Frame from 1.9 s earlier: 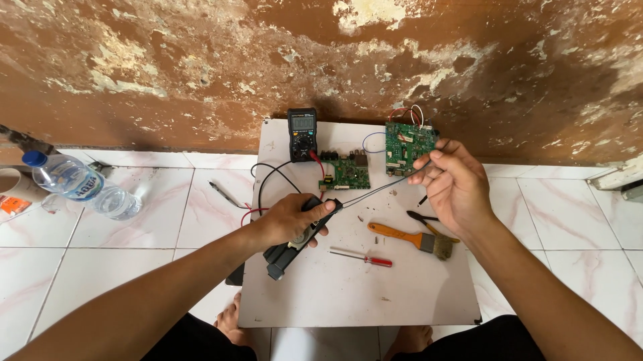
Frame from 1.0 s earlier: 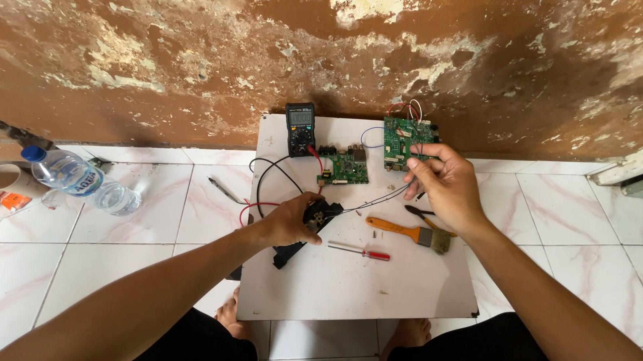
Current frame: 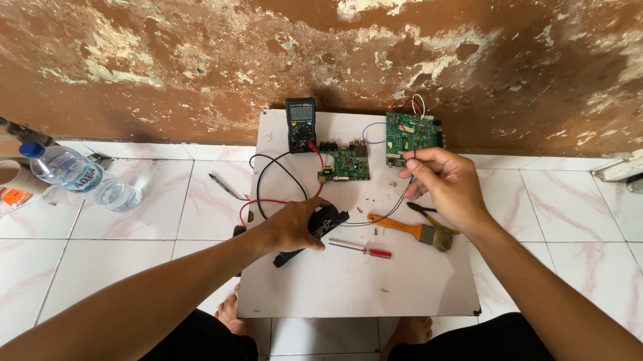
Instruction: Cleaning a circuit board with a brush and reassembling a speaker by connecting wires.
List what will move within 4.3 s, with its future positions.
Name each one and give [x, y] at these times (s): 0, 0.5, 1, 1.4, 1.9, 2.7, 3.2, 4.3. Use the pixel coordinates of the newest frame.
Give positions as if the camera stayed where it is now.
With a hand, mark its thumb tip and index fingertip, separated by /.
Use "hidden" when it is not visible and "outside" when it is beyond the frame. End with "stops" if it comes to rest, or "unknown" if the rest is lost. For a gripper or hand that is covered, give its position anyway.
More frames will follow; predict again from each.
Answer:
thin black speaker wires: [395, 208] [391, 215] [388, 211] [382, 209] [351, 192] [344, 211] [343, 230] [370, 221]
left hand: [323, 249]/[328, 207] [319, 247]/[326, 206] [311, 234]/[315, 206] [337, 203]/[336, 177] [346, 176]/[347, 170] [344, 174]/[341, 169] [347, 184]/[350, 184] [349, 210]/[357, 205]
right hand: [412, 162]/[406, 156] [392, 179]/[392, 176] [391, 178]/[390, 175] [379, 183]/[378, 177] [353, 206]/[351, 192] [361, 197]/[354, 199] [359, 201]/[352, 197] [362, 193]/[358, 191]

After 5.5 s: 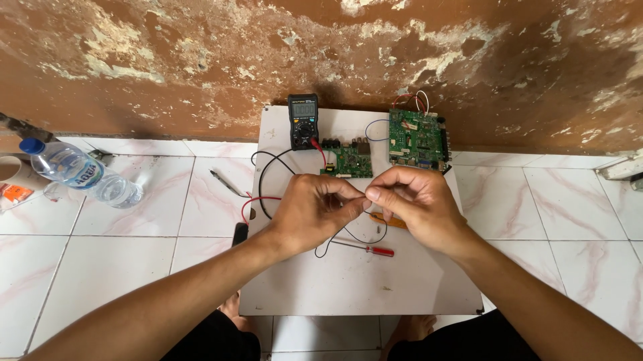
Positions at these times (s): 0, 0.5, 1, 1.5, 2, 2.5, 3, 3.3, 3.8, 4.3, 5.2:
thin black speaker wires: [374, 219] [365, 219] [365, 219] [368, 218] [363, 217] [367, 211] [366, 195] [359, 190] [356, 195] [359, 204] [372, 217]
left hand: [362, 206]/[365, 203] [353, 208]/[358, 206] [354, 209]/[357, 206] [351, 211]/[355, 208] [349, 211]/[353, 207] [351, 205]/[354, 201] [325, 163]/[329, 163] [325, 152]/[325, 152] [325, 148]/[325, 147] [322, 151]/[321, 147] [329, 199]/[320, 158]
right hand: [372, 194]/[367, 196] [407, 167]/[403, 172] [367, 195]/[362, 195] [367, 202]/[361, 196] [403, 162]/[398, 167] [368, 192]/[361, 193] [375, 194]/[368, 186] [378, 237]/[372, 236] [378, 255]/[372, 250] [386, 241]/[378, 227] [407, 179]/[407, 157]

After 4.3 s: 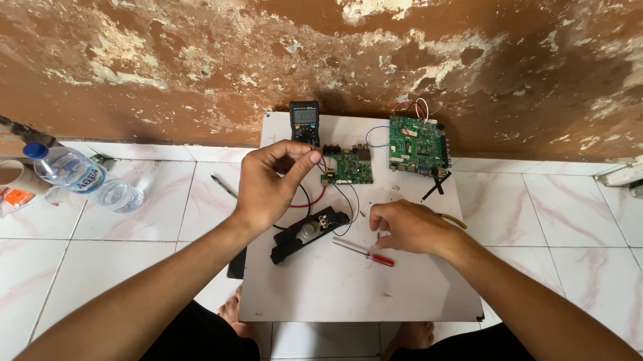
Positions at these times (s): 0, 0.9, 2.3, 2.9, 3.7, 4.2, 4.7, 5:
thin black speaker wires: [351, 203] [362, 215] [362, 215] [362, 215] [362, 215] [362, 215] [362, 215] [368, 218]
small green circuit board: [348, 165] [348, 165] [348, 165] [347, 168] [355, 151] [347, 177] [317, 150] [321, 154]
left hand: [319, 156]/[318, 153] [327, 205]/[318, 164] [308, 237]/[306, 215] [309, 235]/[306, 215] [327, 182]/[311, 159] [327, 173]/[337, 181] [305, 149]/[306, 143] [311, 153]/[312, 146]
right hand: [382, 245]/[375, 232] [404, 185]/[404, 164] [416, 183]/[413, 171] [372, 184]/[373, 180] [401, 151]/[398, 144] [407, 164]/[397, 159] [365, 178]/[361, 172] [352, 185]/[350, 167]

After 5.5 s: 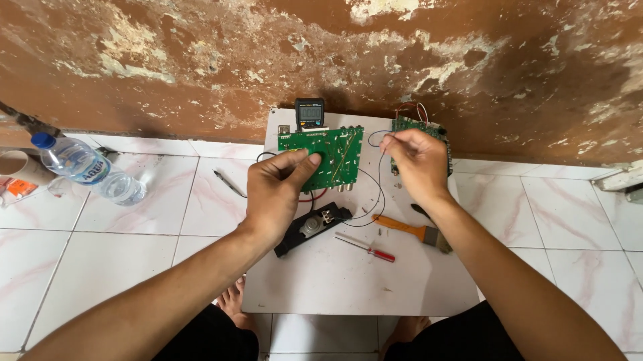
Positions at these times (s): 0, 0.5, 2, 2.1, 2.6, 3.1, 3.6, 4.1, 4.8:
thin black speaker wires: [381, 191] [388, 197] [354, 192] [355, 194] [353, 199] [349, 201] [352, 192] [360, 201] [357, 195]
small green circuit board: [325, 157] [321, 156] [335, 176] [335, 176] [330, 183] [328, 184] [331, 185] [335, 198] [335, 197]
left hand: [316, 157]/[317, 151] [310, 156]/[312, 154] [343, 179]/[330, 177] [344, 178]/[329, 177] [339, 178]/[329, 185] [337, 175]/[327, 184] [331, 172]/[321, 183] [346, 190]/[332, 195] [345, 188]/[332, 195]
right hand: [383, 139]/[381, 142] [394, 170]/[390, 162] [350, 187]/[349, 176] [349, 189]/[349, 177] [345, 195]/[344, 183] [341, 197]/[344, 189] [361, 191]/[374, 192] [360, 185]/[350, 169] [366, 193]/[359, 190]

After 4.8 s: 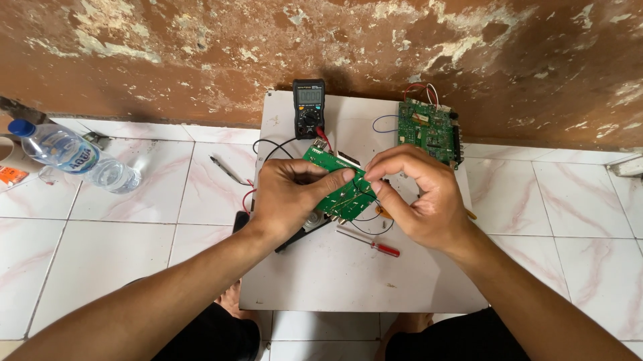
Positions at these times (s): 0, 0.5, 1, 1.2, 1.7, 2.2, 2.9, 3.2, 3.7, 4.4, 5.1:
thin black speaker wires: [383, 217] [384, 211] [370, 216] [383, 195] [369, 218] [389, 194] [388, 195] [388, 195] [372, 197] [379, 191] [387, 185]
small green circuit board: [341, 187] [342, 186] [337, 181] [335, 179] [335, 176] [335, 169] stops
left hand: [351, 174]/[337, 182] [352, 176]/[338, 184] [346, 169]/[332, 178] [340, 165]/[329, 177] [341, 165]/[329, 173] [338, 161]/[326, 164] [341, 166]/[328, 165] [341, 165]/[328, 165] [341, 162]/[329, 165] [338, 163]/[329, 166] [336, 166]/[330, 166]
right hand: [374, 181]/[367, 177] [378, 171]/[373, 169] [365, 183]/[360, 176] [365, 185]/[360, 176] [359, 176]/[361, 179] [372, 176]/[368, 178] [363, 177]/[360, 176] [364, 178]/[361, 177] [374, 180]/[370, 175] [361, 189]/[355, 154] [366, 179]/[367, 159]

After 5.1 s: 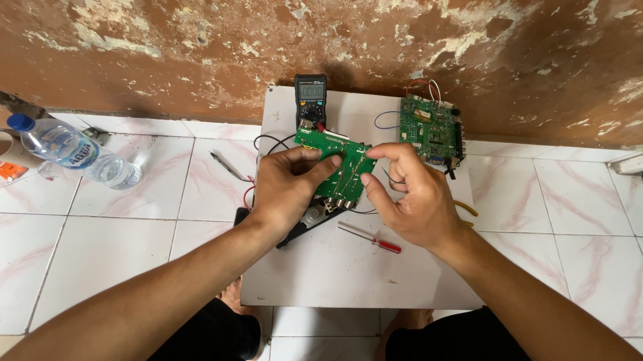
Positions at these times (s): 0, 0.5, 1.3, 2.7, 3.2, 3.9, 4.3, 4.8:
thin black speaker wires: [388, 182] [368, 211] [368, 212] [373, 208] [374, 205] [378, 200] [376, 202] [373, 209]
left hand: [336, 162]/[330, 162] [344, 170]/[337, 167] [336, 177]/[336, 170] [355, 178]/[343, 161] [355, 182]/[345, 165] [343, 170]/[334, 159] [339, 161]/[333, 154] [338, 161]/[332, 150]
right hand: [366, 176]/[368, 155] [366, 172]/[363, 166] [366, 183]/[356, 183] [368, 168]/[365, 162] [372, 168]/[377, 153] [393, 175]/[391, 168] [373, 168]/[357, 163] [364, 175]/[363, 166]

